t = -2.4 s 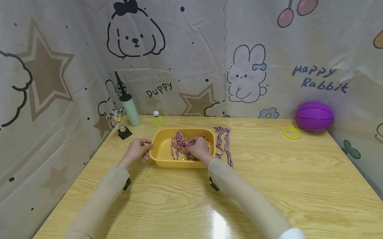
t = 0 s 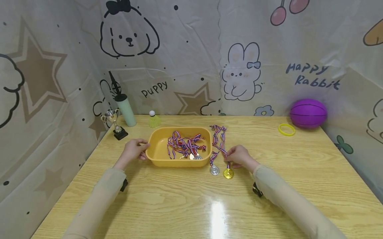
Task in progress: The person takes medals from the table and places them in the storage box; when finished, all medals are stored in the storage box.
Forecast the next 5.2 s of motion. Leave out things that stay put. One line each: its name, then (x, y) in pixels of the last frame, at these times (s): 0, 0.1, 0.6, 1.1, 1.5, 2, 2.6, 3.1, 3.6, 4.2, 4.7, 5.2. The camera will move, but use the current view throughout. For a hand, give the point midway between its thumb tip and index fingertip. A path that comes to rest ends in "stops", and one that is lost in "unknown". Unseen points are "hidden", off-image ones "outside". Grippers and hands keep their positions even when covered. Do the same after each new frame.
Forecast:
gold medal with striped ribbon: (228, 173) (228, 172) (229, 171) (231, 169) (229, 168) (230, 159) (218, 146) (190, 134) (174, 146) (174, 156) (175, 157) (179, 157)
right hand: (224, 158) (224, 158) (226, 156) (226, 153) (227, 153) (229, 146) (217, 130) (187, 115) (173, 130) (172, 143) stops

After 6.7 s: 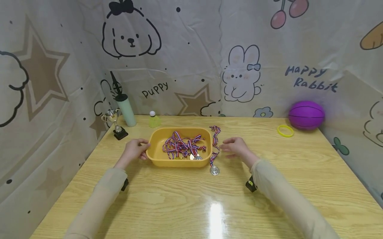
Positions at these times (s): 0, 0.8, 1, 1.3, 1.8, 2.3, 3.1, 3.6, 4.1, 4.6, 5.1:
silver medal with striped ribbon: (214, 170) (214, 170) (214, 170) (214, 171) (216, 172) (218, 171) (225, 169) (227, 163) (229, 151) (216, 142) (183, 133)
right hand: (221, 143) (215, 154) (215, 154) (214, 154) (216, 153) (217, 151) (221, 151) (224, 145) (226, 132) (212, 121) (179, 110)

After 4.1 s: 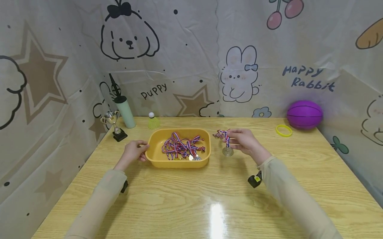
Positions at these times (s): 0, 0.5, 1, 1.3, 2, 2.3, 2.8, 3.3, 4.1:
silver medal with striped ribbon: (227, 151) (215, 142) (181, 133) (168, 140) (167, 154) stops
right hand: (225, 132) (210, 121) (177, 110) (166, 118) (164, 140) (166, 145) (171, 143) (170, 143) (174, 141)

